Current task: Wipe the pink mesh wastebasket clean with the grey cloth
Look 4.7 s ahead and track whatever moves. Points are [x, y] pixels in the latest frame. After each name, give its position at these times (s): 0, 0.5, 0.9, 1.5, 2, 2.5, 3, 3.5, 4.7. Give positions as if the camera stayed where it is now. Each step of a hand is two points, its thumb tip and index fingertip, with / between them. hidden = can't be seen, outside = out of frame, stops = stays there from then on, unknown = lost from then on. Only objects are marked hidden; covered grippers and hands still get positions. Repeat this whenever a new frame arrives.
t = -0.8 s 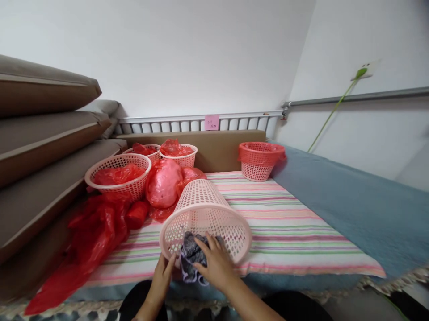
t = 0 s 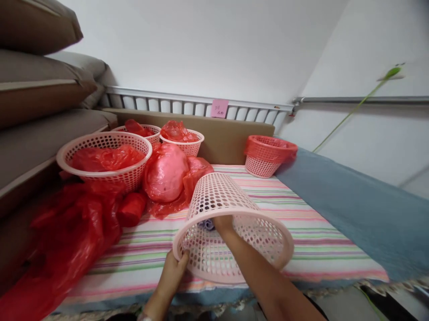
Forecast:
pink mesh wastebasket: [225, 223] [227, 221] [229, 221] [231, 222] [238, 226] [238, 226] [248, 226] [231, 222] [231, 223]
grey cloth: [205, 236] [203, 223] [205, 258] [213, 226] [211, 236] [215, 237] [223, 228] [201, 258] [209, 257]

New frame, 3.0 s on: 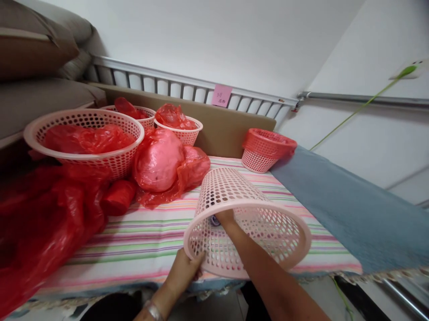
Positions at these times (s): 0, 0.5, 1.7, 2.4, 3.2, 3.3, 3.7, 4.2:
pink mesh wastebasket: [241, 220] [225, 216] [224, 217] [227, 218] [215, 210] stops
grey cloth: [214, 220] [191, 249] [199, 249] [198, 247] [199, 212] [199, 218] [199, 269] [200, 218]
left hand: [204, 247]/[204, 248] [184, 233]/[185, 240] [184, 238]/[186, 242] [192, 241]/[193, 249] [174, 233]/[176, 238] [174, 234]/[177, 233] [175, 236]/[177, 224] [175, 236]/[176, 220]
right hand: [215, 202]/[214, 194] [199, 246]/[194, 228] [208, 248]/[203, 234] [211, 247]/[203, 232] [198, 187]/[196, 179] unknown

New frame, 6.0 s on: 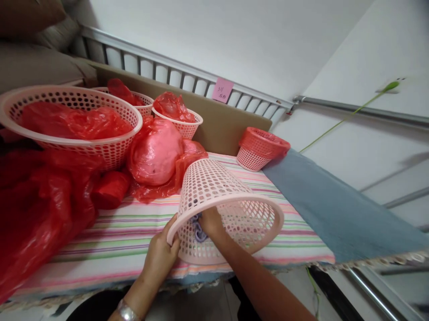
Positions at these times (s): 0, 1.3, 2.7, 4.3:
grey cloth: [198, 228] [202, 215] [203, 214] hidden
right hand: [202, 215]/[198, 202] [202, 200]/[199, 192] [202, 193]/[200, 186] unknown

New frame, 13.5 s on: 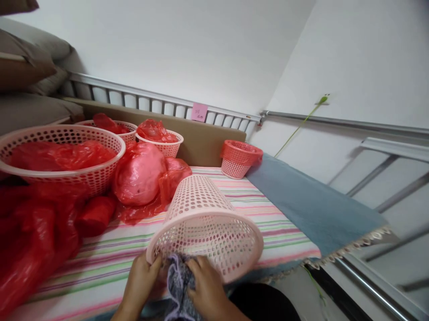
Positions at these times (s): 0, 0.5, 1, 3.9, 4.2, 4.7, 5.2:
pink mesh wastebasket: [204, 228] [204, 227] [202, 225] [209, 227] [204, 226] [194, 225] [206, 223]
grey cloth: [180, 285] [182, 260] hidden hidden [176, 266] [183, 241] hidden
left hand: [161, 251]/[160, 264] [162, 256]/[164, 264] [162, 253]/[165, 253] [170, 254]/[172, 265] [165, 254]/[161, 234] [154, 255]/[153, 261] [177, 265]/[171, 254]
right hand: [190, 282]/[184, 263] [183, 245]/[180, 227] unknown

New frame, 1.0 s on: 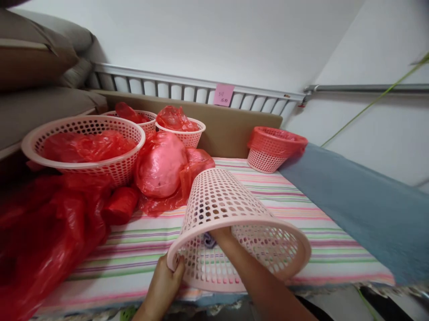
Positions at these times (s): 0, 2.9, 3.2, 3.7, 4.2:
pink mesh wastebasket: [231, 228] [241, 232] [236, 232] [221, 227] [236, 226]
grey cloth: hidden hidden [201, 268] [208, 242] hidden
left hand: [186, 254]/[189, 253] [195, 258]/[197, 270] [191, 259]/[185, 235] [178, 256]/[177, 260] [203, 269]/[196, 253]

